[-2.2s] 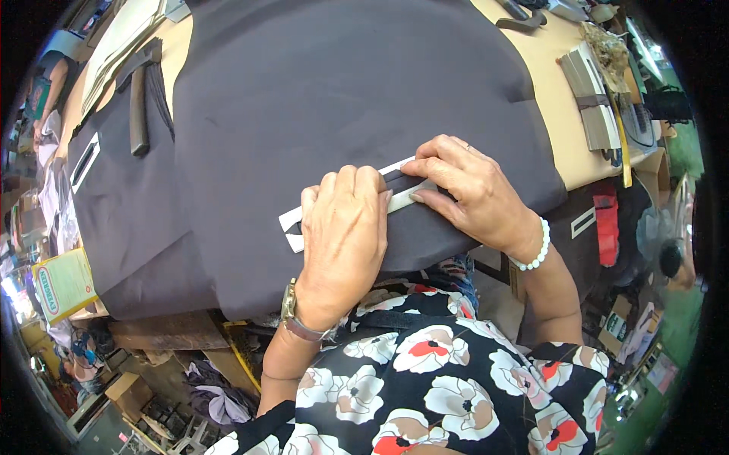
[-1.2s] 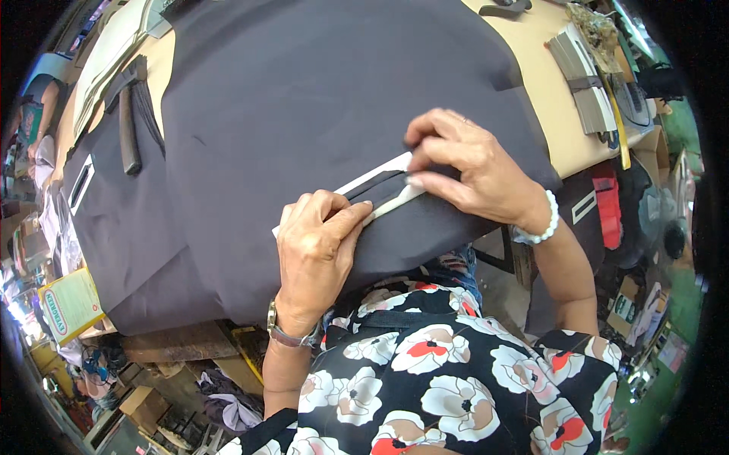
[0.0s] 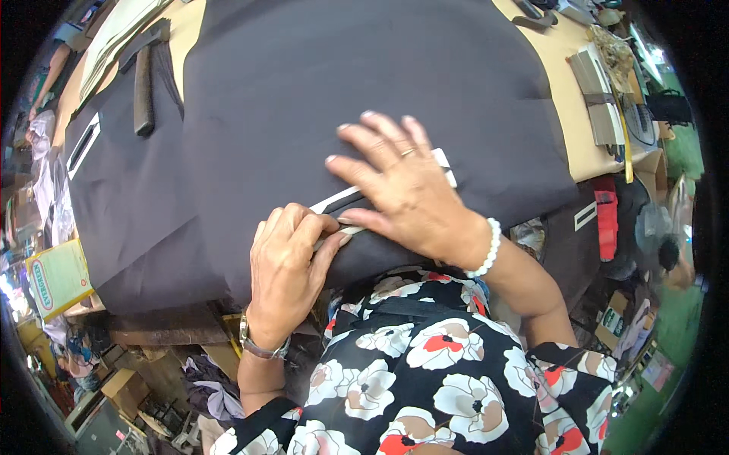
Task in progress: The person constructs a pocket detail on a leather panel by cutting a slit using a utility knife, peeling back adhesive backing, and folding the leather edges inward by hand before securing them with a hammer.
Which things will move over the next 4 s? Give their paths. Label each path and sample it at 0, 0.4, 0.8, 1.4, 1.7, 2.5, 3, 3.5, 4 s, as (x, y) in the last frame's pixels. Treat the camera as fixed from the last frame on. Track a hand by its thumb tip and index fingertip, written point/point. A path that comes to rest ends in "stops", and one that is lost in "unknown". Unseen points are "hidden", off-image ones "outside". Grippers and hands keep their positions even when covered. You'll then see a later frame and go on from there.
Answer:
dark brown panel with white pocket frame: (370, 119) (361, 120) (355, 114) (359, 98) (349, 95) (187, 270) (85, 376) (58, 291) (61, 206)
left hand: (335, 239)/(323, 234) (312, 248)/(296, 242) (312, 247)/(296, 244) (243, 229)/(223, 213) (229, 227)/(220, 212) (195, 407)/(190, 407) unknown
right hand: (353, 217)/(341, 160) (355, 213)/(347, 157) (338, 221)/(327, 166) (502, 110)/(519, 86) (509, 96)/(513, 80) (289, 384)/(282, 383) (100, 436)/(66, 413) (149, 123)/(132, 115) (151, 85)/(149, 64)

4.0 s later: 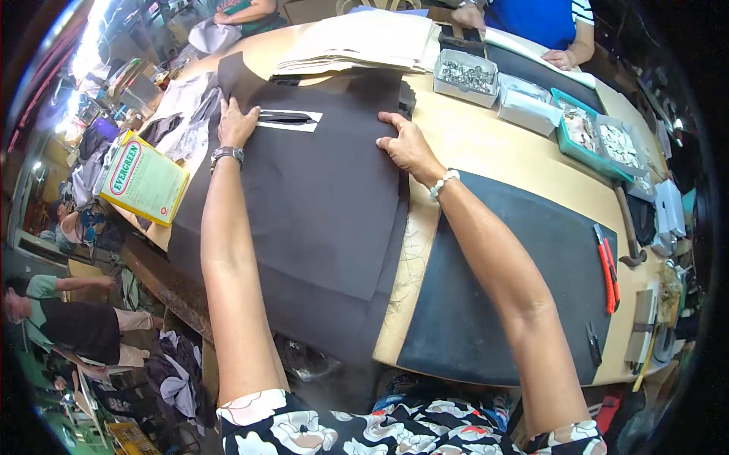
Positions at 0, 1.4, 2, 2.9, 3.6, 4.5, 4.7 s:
dark brown panel with white pocket frame: (308, 193) (321, 194) (271, 192) (274, 217) stops
dark brown panel with white pocket frame: hidden hidden hidden hidden (550, 434) hidden (575, 347)
hammer with wooden handle: hidden (383, 112) (337, 117) (373, 132) stops
left hand: (255, 108)/(229, 98) (331, 111)/(298, 104) (332, 116)/(300, 101) (334, 113)/(300, 99) (412, 231)/(412, 185) (555, 316)/(568, 312) (482, 293)/(513, 263)
right hand: (378, 140)/(380, 117) (375, 135)/(398, 122) (321, 129)/(341, 90) (482, 248)/(477, 197) (554, 452)/outside (648, 393)/(652, 382) (554, 389)/(576, 356)

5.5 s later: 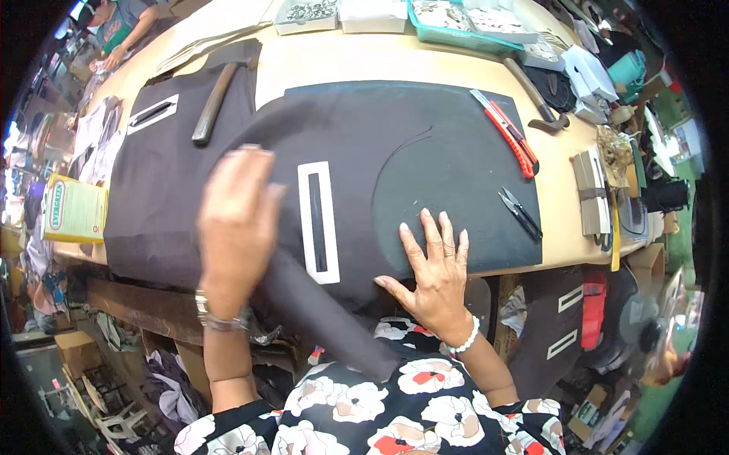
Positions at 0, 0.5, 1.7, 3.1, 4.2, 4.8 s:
dark brown panel with white pocket frame: (285, 216) (260, 215) (273, 214) (317, 226) (335, 210) (337, 203)
left hand: (267, 193)/(259, 156) (346, 216)/(347, 195) (184, 234)/(181, 215) (313, 80)/(283, 64) (293, 9)/outside (318, 36)/(320, 17)
right hand: (379, 281)/(402, 229) (374, 279)/(396, 224) (301, 300)/(300, 271) (494, 217)/(518, 190) (515, 219)/(550, 204) (516, 218)/(552, 204)

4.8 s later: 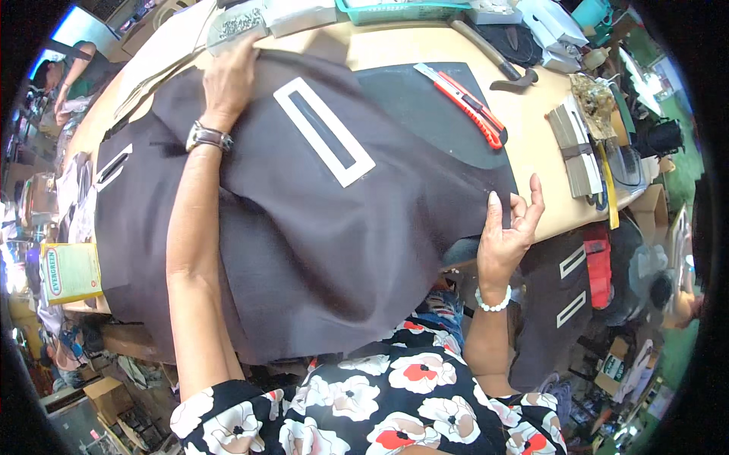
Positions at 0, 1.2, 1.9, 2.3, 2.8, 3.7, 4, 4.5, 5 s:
dark brown panel with white pocket frame: (308, 210) (308, 205) (284, 207) stops
red utility knife: (465, 105) (465, 105) (465, 105) (465, 105) (452, 87) (367, 172) (367, 171) (350, 147) (362, 164)
left hand: (250, 49)/(247, 29) (465, 284)/(466, 235) (437, 252)/(418, 194) (421, 256)/(399, 178) (364, 191)/(304, 128) (364, 187)/(301, 120) (364, 187)/(301, 121) (371, 197)/(301, 121) (372, 195)/(303, 122)
right hand: (495, 198)/(533, 176) (483, 214)/(482, 183) (532, 220)/(457, 165) (455, 227)/(408, 193) (462, 113)/(468, 80) (394, 194)/(369, 152) (395, 194)/(370, 152) (377, 152)/(346, 126) (386, 174)/(365, 146)

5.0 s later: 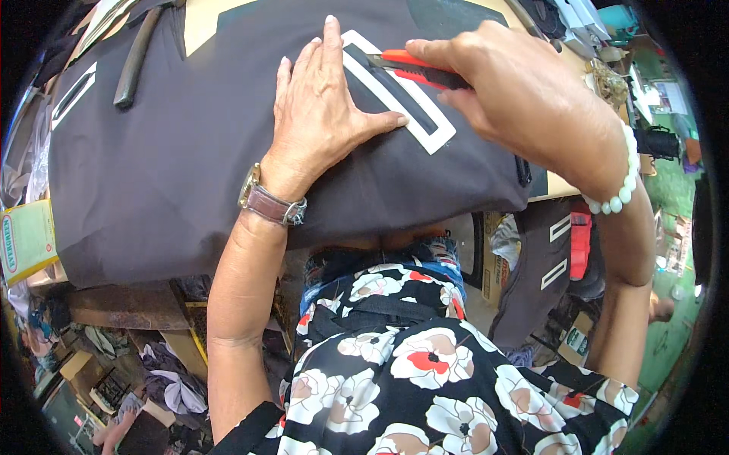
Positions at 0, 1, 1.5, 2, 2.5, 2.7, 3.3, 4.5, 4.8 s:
dark brown panel with white pocket frame: (273, 131) (309, 120) (301, 128) (316, 161) (342, 163) (352, 166) (369, 168) (379, 175) (385, 174)
red utility knife: (424, 69) (511, 44) (495, 41) stops
black thread snips: (523, 171) (523, 171) (532, 143) (429, 122) (438, 169) (430, 159) (428, 156) (436, 154) (445, 169)
left hand: (397, 119)/(327, 23) (230, 68)/(177, 76) (227, 50)/(217, 68) (268, 65)/(293, 94) (339, 113)/(344, 107) (353, 111)/(360, 102) (372, 123)/(379, 111) (389, 131)/(395, 123) (393, 123)/(397, 115)
right hand: (450, 87)/(422, 53) (510, 66)/(518, 60) (508, 147)/(518, 122) (410, 116)/(391, 99) (427, 162)/(411, 142) (431, 151)/(427, 144) (435, 135)/(438, 136) (437, 145)/(443, 146) (446, 172)/(450, 173)

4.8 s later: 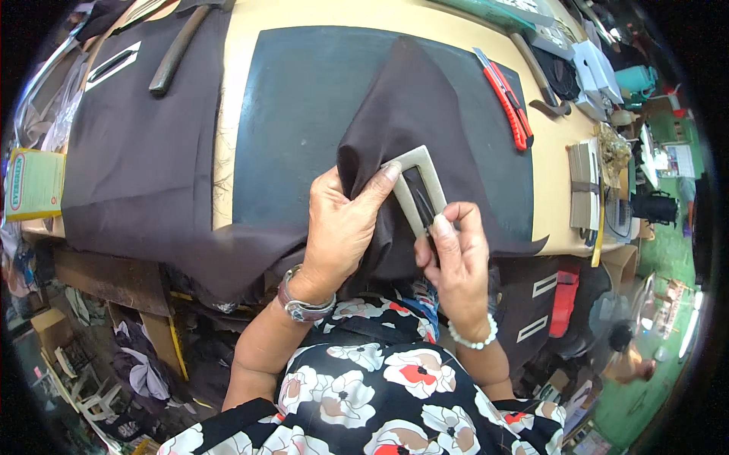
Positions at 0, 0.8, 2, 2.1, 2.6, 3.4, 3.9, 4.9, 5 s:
dark brown panel with white pocket frame: (382, 210) (396, 221) (398, 203) (390, 195) (330, 198) (273, 125) (338, 136) (336, 144) (332, 144)
black thread snips: (426, 216) (436, 223) (487, 160) (482, 187) (506, 195) (537, 206) (482, 220) (466, 238) (465, 233)
left hand: (394, 168)/(400, 161) (402, 189)/(408, 188) (401, 173)/(408, 157) (385, 162)/(389, 144) (366, 214)/(393, 182) (346, 102)/(343, 106) (445, 169)/(436, 146) (440, 197)/(437, 181) (438, 198)/(436, 185)
right hand: (433, 218)/(437, 219) (442, 218)/(449, 217) (456, 180)/(472, 150) (456, 199)/(472, 166) (446, 227)/(440, 206) (543, 198)/(535, 172) (493, 211)/(477, 198) (473, 228)/(474, 229) (472, 223)/(473, 223)

